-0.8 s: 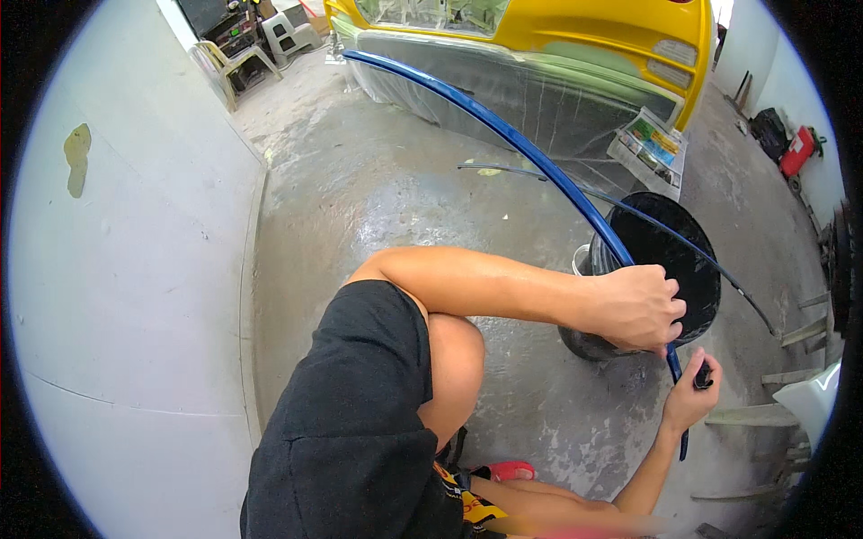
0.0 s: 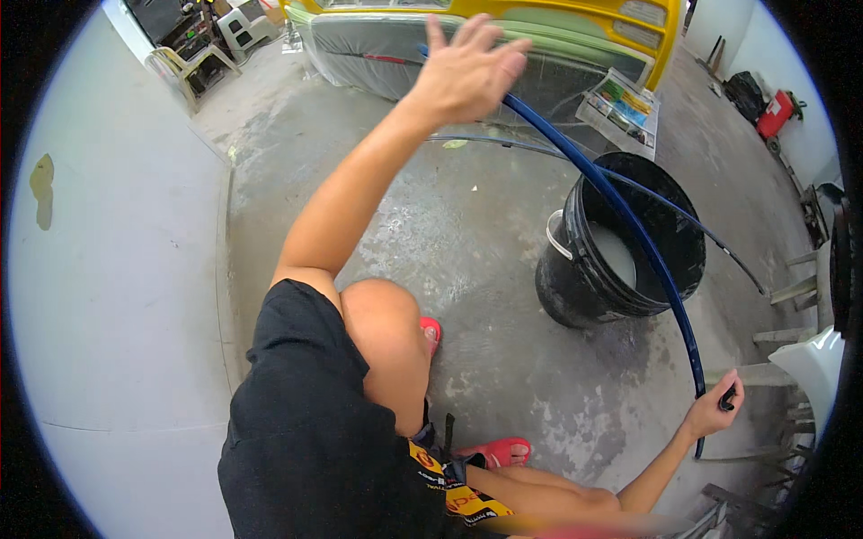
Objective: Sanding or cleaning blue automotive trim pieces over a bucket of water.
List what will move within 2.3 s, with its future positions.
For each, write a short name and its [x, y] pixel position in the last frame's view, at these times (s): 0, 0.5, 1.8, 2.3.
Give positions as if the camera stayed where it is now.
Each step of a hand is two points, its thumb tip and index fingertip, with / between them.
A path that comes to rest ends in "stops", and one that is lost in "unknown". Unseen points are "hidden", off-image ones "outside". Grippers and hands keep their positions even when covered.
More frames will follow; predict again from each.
long curved blue trim piece: [615, 202] [658, 134] [636, 143] [628, 160]
slim glossy blue trim strip: [624, 181] [624, 181] [582, 136] [516, 80]
small black sandpaper piece: [727, 398] [723, 400] [765, 234] [725, 211]
left hand: [521, 64]/[524, 39] [478, 82]/[474, 76] [520, 163]/[520, 147] [461, 141]/[464, 130]
right hand: [732, 373]/[732, 375] [727, 376]/[718, 383] [750, 211]/[755, 237] [706, 199]/[713, 223]

